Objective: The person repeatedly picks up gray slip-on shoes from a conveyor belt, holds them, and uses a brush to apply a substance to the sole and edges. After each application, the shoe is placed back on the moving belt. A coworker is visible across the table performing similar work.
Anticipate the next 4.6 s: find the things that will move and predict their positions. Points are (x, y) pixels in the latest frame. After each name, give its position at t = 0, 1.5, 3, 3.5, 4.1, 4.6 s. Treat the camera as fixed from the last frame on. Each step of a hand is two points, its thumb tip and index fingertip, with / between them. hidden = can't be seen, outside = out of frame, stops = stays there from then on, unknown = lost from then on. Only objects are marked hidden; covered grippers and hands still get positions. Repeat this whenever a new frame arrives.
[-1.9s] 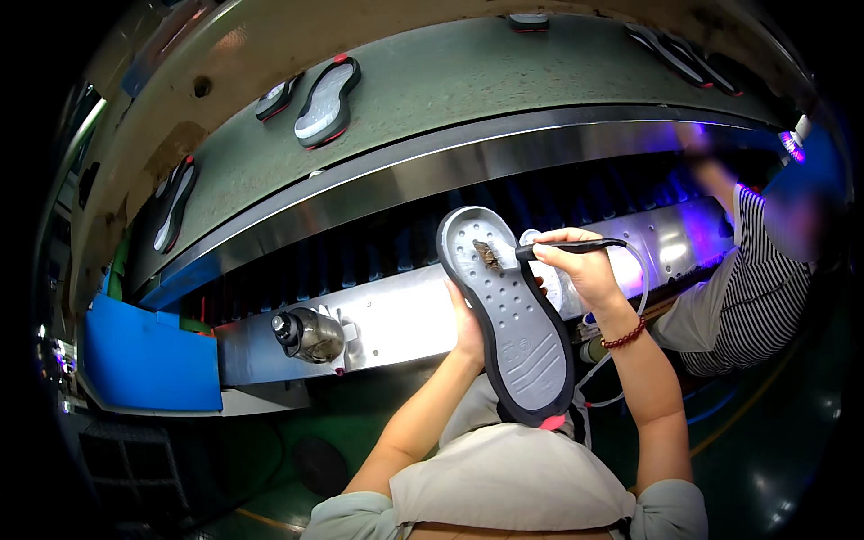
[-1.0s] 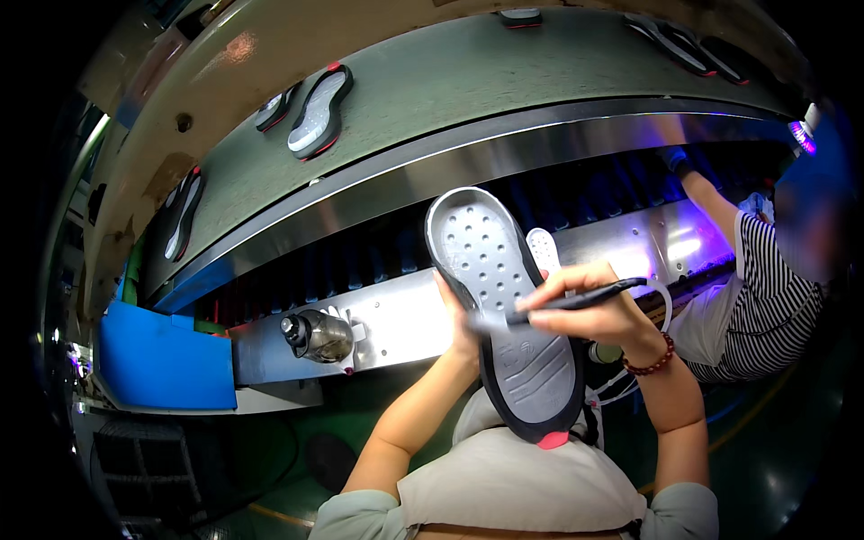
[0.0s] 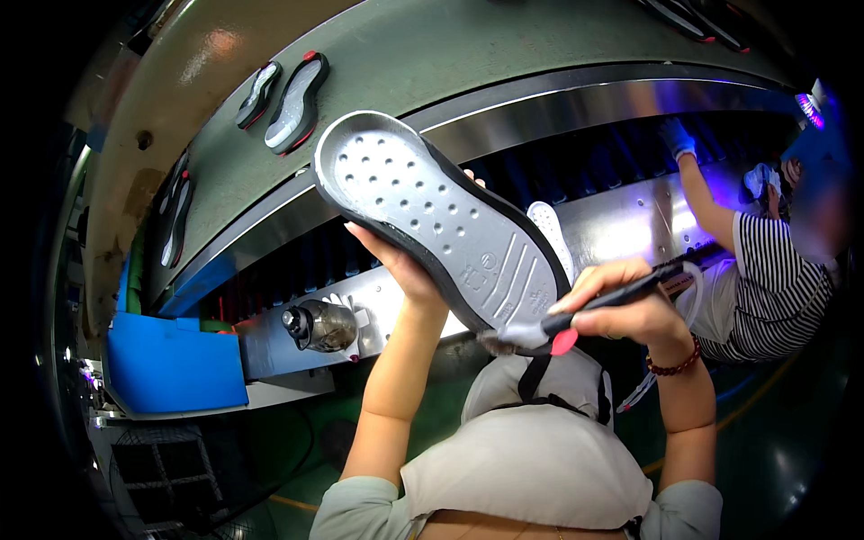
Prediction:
black-handled glue brush: (574, 317) (557, 314) (618, 327) (622, 291) (588, 260) (561, 272)
gray and black shoe sole with red tip: (443, 232) (500, 168) (564, 290) (548, 276) (528, 273) (537, 264)
left hand: (350, 227)/(431, 162) (425, 255)/(469, 213) (519, 265)/(539, 262) (474, 265)/(501, 256) (481, 238)/(541, 243) (481, 253)/(536, 246)
right hand: (570, 317)/(561, 301) (557, 334)/(552, 317) (612, 342)/(602, 332) (621, 312)/(610, 299) (583, 265)/(580, 252) (546, 265)/(547, 251)

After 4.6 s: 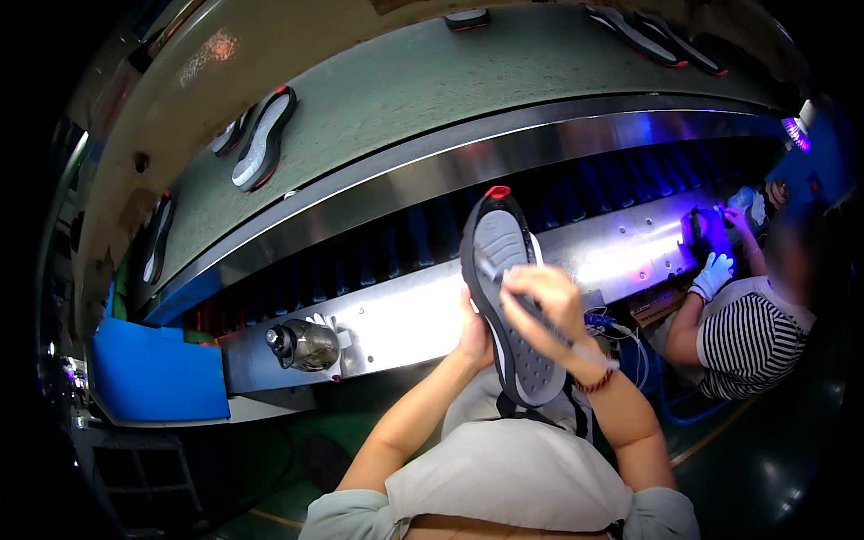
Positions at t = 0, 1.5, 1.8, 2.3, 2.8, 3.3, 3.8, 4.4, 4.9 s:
black-handled glue brush: (529, 308) (538, 350) (553, 350) (559, 323) (546, 343) (571, 380) (585, 356) (611, 361) (598, 332)
gray and black shoe sole with red tip: (510, 297) (423, 242) (421, 237) (458, 223) (531, 251) (525, 332) (515, 340) (500, 350) (523, 336)
left hand: (453, 285)/(510, 278) (349, 264)/(427, 202) (344, 259)/(423, 201) (378, 231)/(453, 200) (449, 286)/(498, 278) (494, 321)/(508, 326) (468, 327)/(480, 331) (423, 333)/(441, 336) (471, 341)/(497, 341)
right hand: (514, 300)/(515, 286) (548, 362)/(542, 347) (553, 364)/(547, 349) (569, 335)/(565, 319) (547, 371)/(536, 358) (564, 393)/(549, 389) (584, 377)/(571, 371) (606, 379)/(600, 370) (592, 338)/(588, 329)

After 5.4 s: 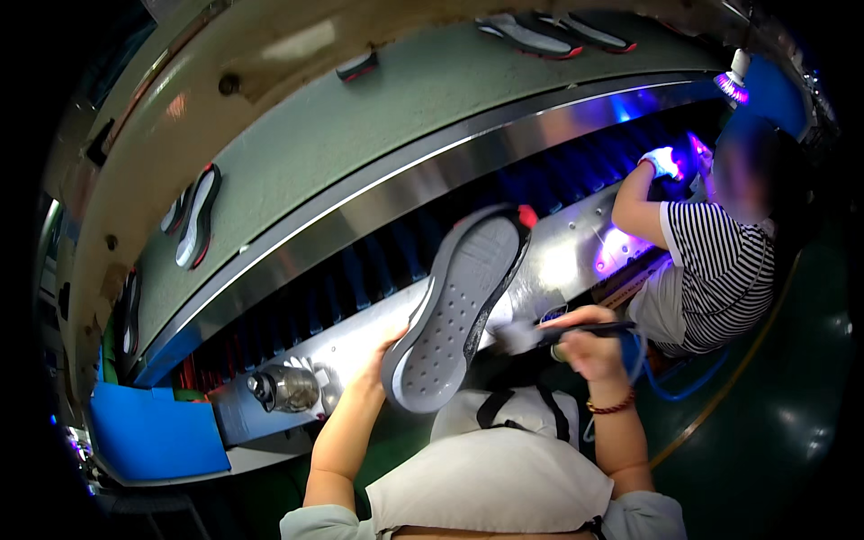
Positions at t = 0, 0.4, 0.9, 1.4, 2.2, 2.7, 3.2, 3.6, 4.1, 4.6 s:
black-handled glue brush: (560, 333) (586, 320) (576, 314) (600, 320) (565, 299) (567, 271) (462, 243) (461, 312) (470, 279) (487, 267)
gray and black shoe sole with red tip: (456, 308) (416, 86) stops
gray and black shoe sole with red tip: (529, 36) (529, 36) (529, 36) (522, 52) (481, 169) (420, 300) (455, 304) (433, 297) (459, 305) (432, 281)
left hand: (397, 318)/(426, 315) (374, 93)/(382, 106) (498, 93)/(470, 59) (547, 76)/(537, 68) (441, 237)/(458, 216) (361, 288)/(424, 260) (389, 295)/(439, 269) (382, 293)/(430, 273) (382, 286)/(436, 256) (353, 274)/(398, 245)
right hand: (569, 340)/(560, 328) (596, 321)/(593, 312) (577, 314)/(575, 307) (602, 319)/(598, 315) (562, 296)/(555, 290) (566, 273)/(560, 262) (452, 249)/(447, 245) (452, 318)/(447, 310) (456, 293)/(448, 282) (479, 285)/(467, 276)

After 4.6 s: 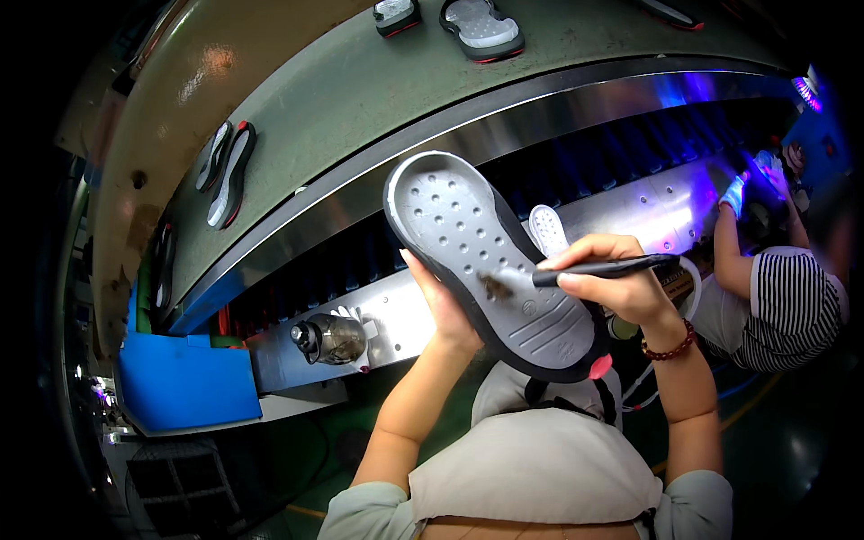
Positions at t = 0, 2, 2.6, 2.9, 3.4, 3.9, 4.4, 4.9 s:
black-handled glue brush: (574, 274) (564, 316) (584, 299) (598, 312) (634, 327) (621, 293) (585, 270) (547, 243)
gray and black shoe sole with red tip: (495, 267) (490, 172) (531, 156) (571, 203) (575, 299) (550, 283) (515, 285) (534, 278)
left hand: (400, 254)/(457, 218) (428, 253)/(473, 212) (434, 239)/(466, 208) (485, 226)/(522, 215) (537, 282)/(558, 285) (495, 278)/(517, 261) (470, 248)/(528, 240) (473, 249)/(523, 236)
right hand: (562, 296)/(549, 282) (566, 320)/(561, 304) (581, 319)/(573, 303) (597, 332)/(582, 322) (626, 336)/(610, 331) (621, 311)/(608, 301) (583, 278)/(574, 262) (539, 248)/(537, 234)

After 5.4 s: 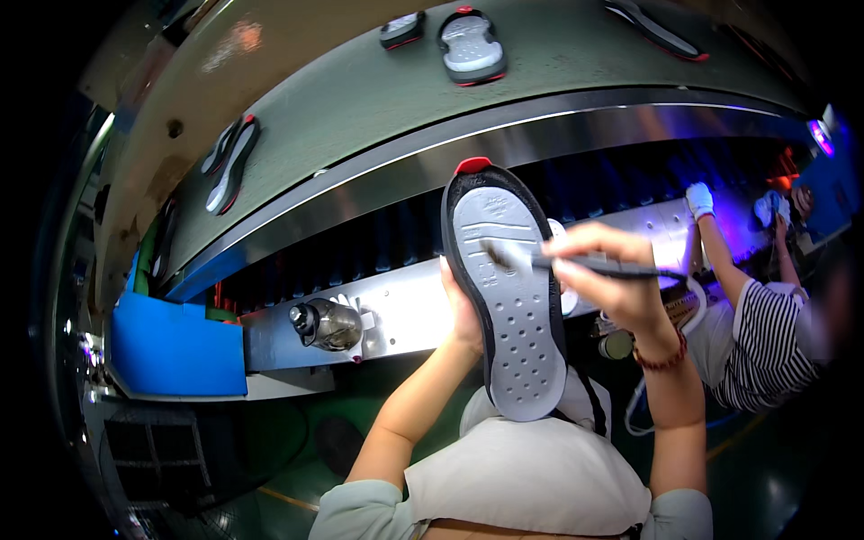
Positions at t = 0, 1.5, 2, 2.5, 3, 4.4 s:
black-handled glue brush: (570, 265) (598, 364) (592, 329) (585, 359) (599, 370) (646, 337)
gray and black shoe sole with red tip: (505, 290) (442, 240) (472, 218) (534, 227) (557, 314) (524, 342)
left hand: (435, 254)/(506, 236) (349, 241)/(431, 158) (396, 235)/(477, 194) (475, 266)/(515, 254) (536, 297)/(548, 301) (470, 331)/(488, 330)
right hand: (553, 279)/(550, 267) (590, 374)/(585, 355) (596, 339)/(591, 321) (578, 374)/(569, 360) (594, 385)/(581, 380) (643, 356)/(632, 348)

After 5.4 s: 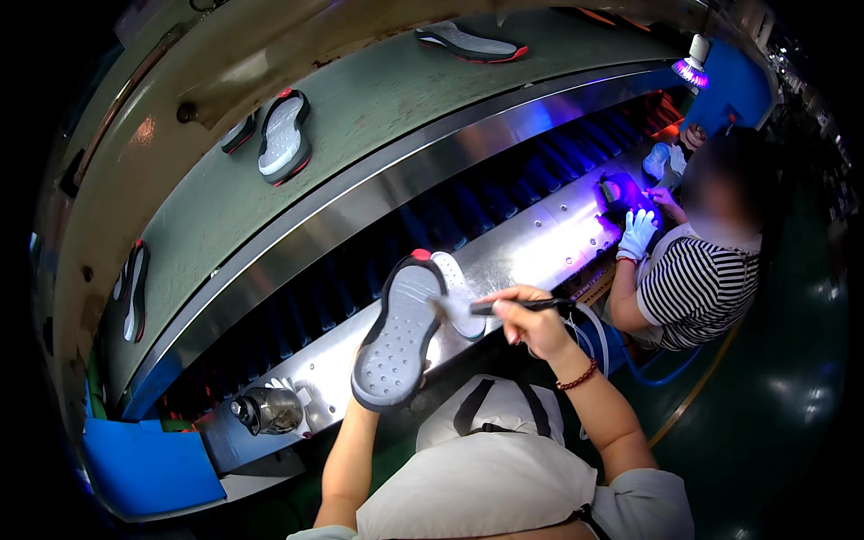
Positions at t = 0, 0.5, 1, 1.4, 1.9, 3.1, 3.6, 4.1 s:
black-handled glue brush: (499, 308) (494, 303) (546, 301) (551, 300) (572, 304) (536, 314) (510, 323) (536, 343)
gray and black shoe sole with red tip: (400, 332) (394, 348) (407, 275) (387, 90) (445, 53) (451, 42) stops
gray and black shoe sole with red tip: (473, 43) (473, 43) (473, 43) (473, 43) (473, 43) (493, 88) (411, 187) (421, 78)
left hand: (376, 341)/(407, 335) (362, 378)/(390, 370) (322, 334)/(372, 322) (340, 106)/(377, 105) (418, 45)/(442, 55) (457, 147)/(439, 141) (355, 245)/(367, 229) (384, 90)/(389, 87)
right hand: (497, 313)/(485, 308) (493, 301)/(486, 298) (543, 294)/(540, 289) (551, 295)/(547, 292) (575, 301)/(572, 297) (538, 311)/(532, 308) (509, 321)/(501, 315) (539, 341)/(534, 334)

